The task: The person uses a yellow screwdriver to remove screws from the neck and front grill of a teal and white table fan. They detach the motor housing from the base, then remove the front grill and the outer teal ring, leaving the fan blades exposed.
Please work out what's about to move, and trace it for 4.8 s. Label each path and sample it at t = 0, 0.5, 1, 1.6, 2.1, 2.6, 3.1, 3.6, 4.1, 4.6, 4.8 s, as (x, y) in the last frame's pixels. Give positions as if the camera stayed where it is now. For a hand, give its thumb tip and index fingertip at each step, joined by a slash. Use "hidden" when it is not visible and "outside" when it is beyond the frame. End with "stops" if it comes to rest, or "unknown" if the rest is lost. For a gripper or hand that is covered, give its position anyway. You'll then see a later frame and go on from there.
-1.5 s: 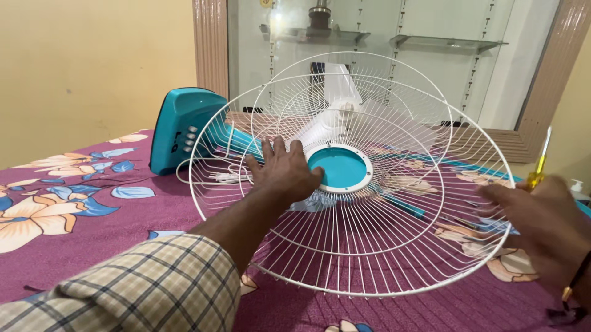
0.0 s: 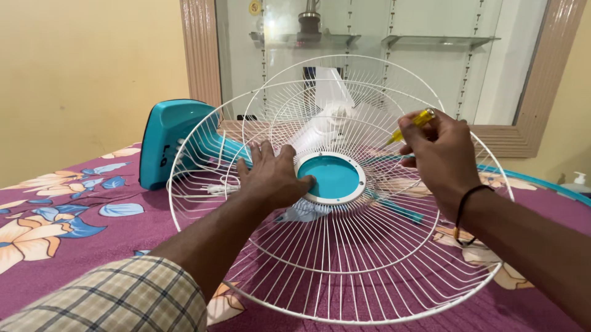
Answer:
yellow screwdriver: (404, 129) (402, 142) (401, 142) (405, 140) (407, 140) (401, 147) (396, 149) (391, 148) (393, 148) (377, 146) (373, 144)
left hand: (316, 184)/(290, 153) (335, 215)/(295, 151) (334, 219)/(296, 152) (333, 190)/(306, 140) (307, 163)/(300, 143) (295, 156)/(297, 146) (296, 155)/(298, 147) (299, 156)/(300, 147) stops
right hand: (402, 121)/(401, 127) (408, 124)/(406, 130) (405, 128)/(412, 120) (415, 124)/(427, 111) (408, 124)/(423, 108) (400, 133)/(416, 120) (395, 133)/(412, 120) (388, 134)/(404, 118) (392, 132)/(407, 115) (372, 139)/(380, 114) (371, 132)/(374, 112)

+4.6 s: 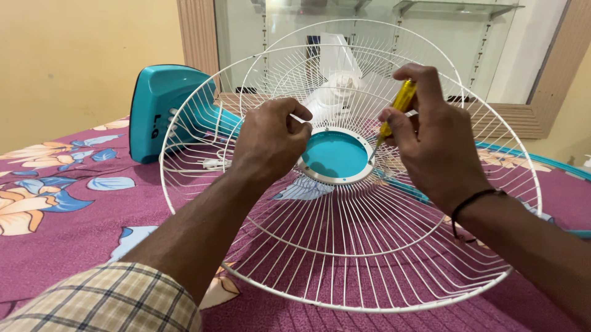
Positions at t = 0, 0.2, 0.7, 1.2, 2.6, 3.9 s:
yellow screwdriver: (392, 118) (387, 116) (381, 113) (423, 106) (412, 121) (394, 114)
right hand: (386, 109)/(396, 80) (385, 102)/(389, 78) (385, 111)/(361, 84) (431, 76)/(449, 76) (407, 105)/(425, 88) (400, 109)/(389, 65)

